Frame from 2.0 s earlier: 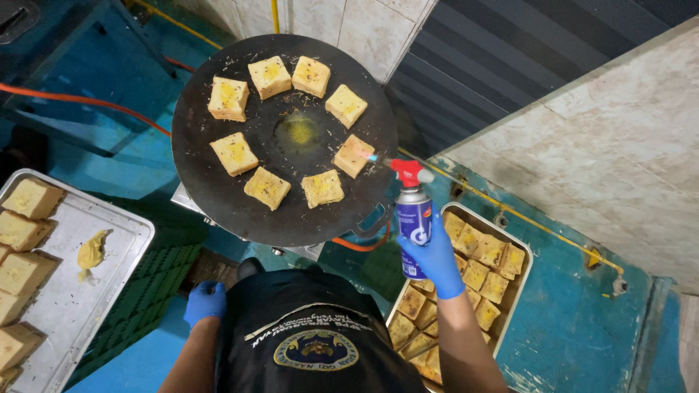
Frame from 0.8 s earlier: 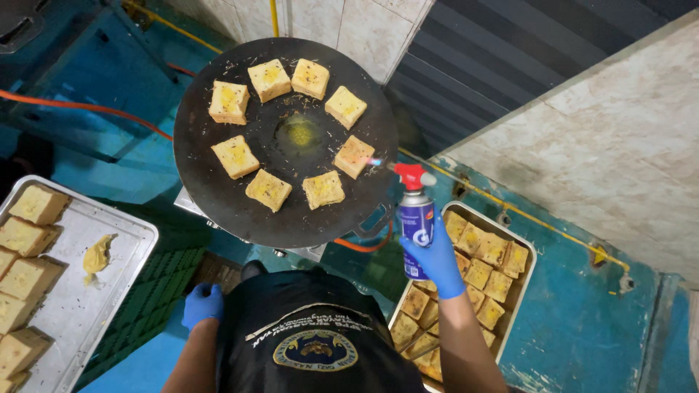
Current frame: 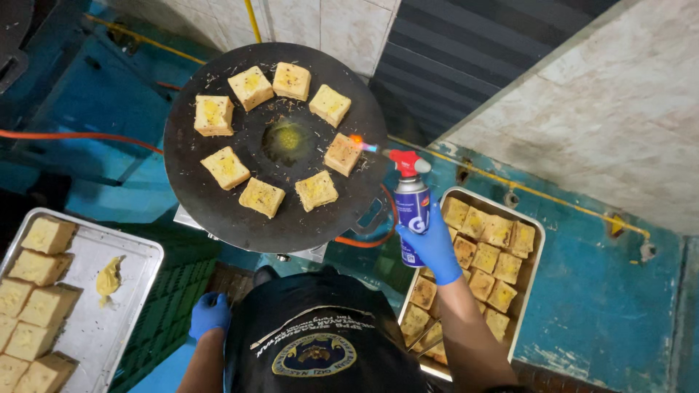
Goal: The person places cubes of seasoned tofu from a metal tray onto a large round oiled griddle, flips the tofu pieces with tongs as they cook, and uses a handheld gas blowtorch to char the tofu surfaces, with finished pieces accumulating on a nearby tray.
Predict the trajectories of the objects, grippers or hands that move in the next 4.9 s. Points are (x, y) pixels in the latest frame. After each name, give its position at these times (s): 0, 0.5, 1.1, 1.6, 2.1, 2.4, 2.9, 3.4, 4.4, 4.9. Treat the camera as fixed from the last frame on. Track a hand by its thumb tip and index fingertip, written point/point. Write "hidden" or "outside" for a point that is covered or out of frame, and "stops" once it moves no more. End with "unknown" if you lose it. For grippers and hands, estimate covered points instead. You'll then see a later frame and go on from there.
blue gas canister blowtorch with red head: (413, 207) (401, 231) (386, 229) (362, 232) (361, 184) (339, 162) (353, 178) (338, 168) (339, 158) (361, 169)
left hand: (224, 292)/(217, 293) (224, 287)/(219, 287) (215, 289)/(208, 287) (206, 261)/(202, 262) (190, 242)/(189, 241) (174, 254)/(174, 257) (173, 242)/(175, 242) (157, 248)/(159, 249) (158, 246)/(161, 247) (164, 242)/(167, 242)
right hand: (398, 228)/(420, 193) (391, 252)/(412, 214) (373, 251)/(400, 211) (342, 254)/(379, 216) (340, 195)/(374, 176) (318, 172)/(355, 151) (331, 186)/(372, 173) (317, 177)/(355, 159) (317, 168)/(355, 149) (339, 175)/(379, 164)

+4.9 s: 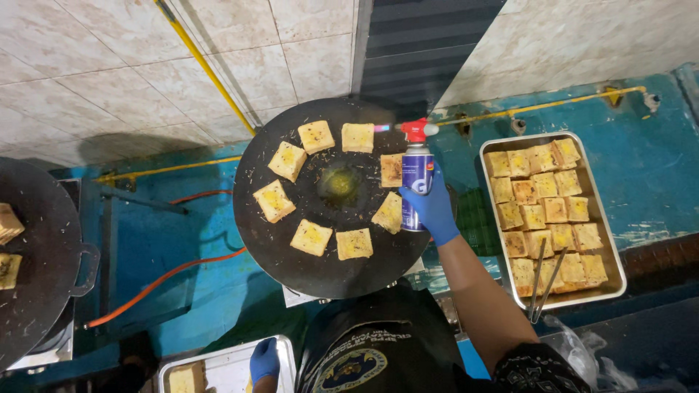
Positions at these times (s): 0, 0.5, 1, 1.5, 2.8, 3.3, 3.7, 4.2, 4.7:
blue gas canister blowtorch with red head: (416, 174) (401, 171) (416, 171) (417, 181) (365, 163) (347, 168) (357, 170) (355, 173) (364, 173)
left hand: (275, 332)/(275, 331) (271, 337)/(272, 334) (273, 332)/(273, 330) (271, 340)/(267, 337) (274, 344)/(269, 340) stops
right hand: (403, 190)/(428, 161) (387, 187)/(408, 156) (402, 186)/(426, 157) (404, 197)/(425, 169) (351, 180)/(374, 146) (335, 187)/(355, 150) (345, 189)/(366, 151) (343, 192)/(363, 155) (353, 193)/(374, 156)

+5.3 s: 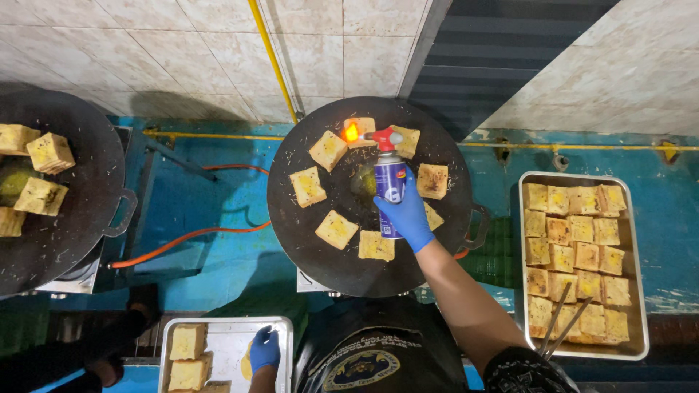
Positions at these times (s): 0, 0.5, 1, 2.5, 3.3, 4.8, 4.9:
blue gas canister blowtorch with red head: (391, 182) (406, 184) (399, 190) (391, 192) (386, 182) (381, 175) (375, 186)
right hand: (377, 200)/(402, 166) (392, 201)/(416, 169) (385, 207)/(409, 174) (384, 212)/(395, 175) (379, 202)/(390, 165) (373, 196)/(385, 159) (369, 207)/(378, 168)

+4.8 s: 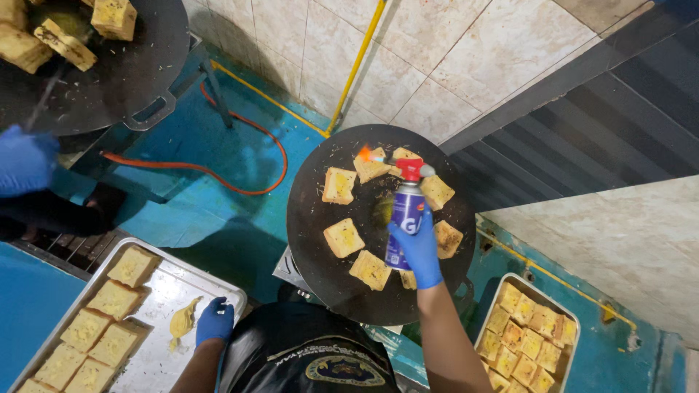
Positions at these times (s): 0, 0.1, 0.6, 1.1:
blue gas canister blowtorch with red head: (406, 212) (398, 218) (378, 245) (381, 234)
right hand: (391, 226)/(416, 200) (383, 234)/(407, 205) (364, 264)/(386, 228) (367, 252)/(391, 218)

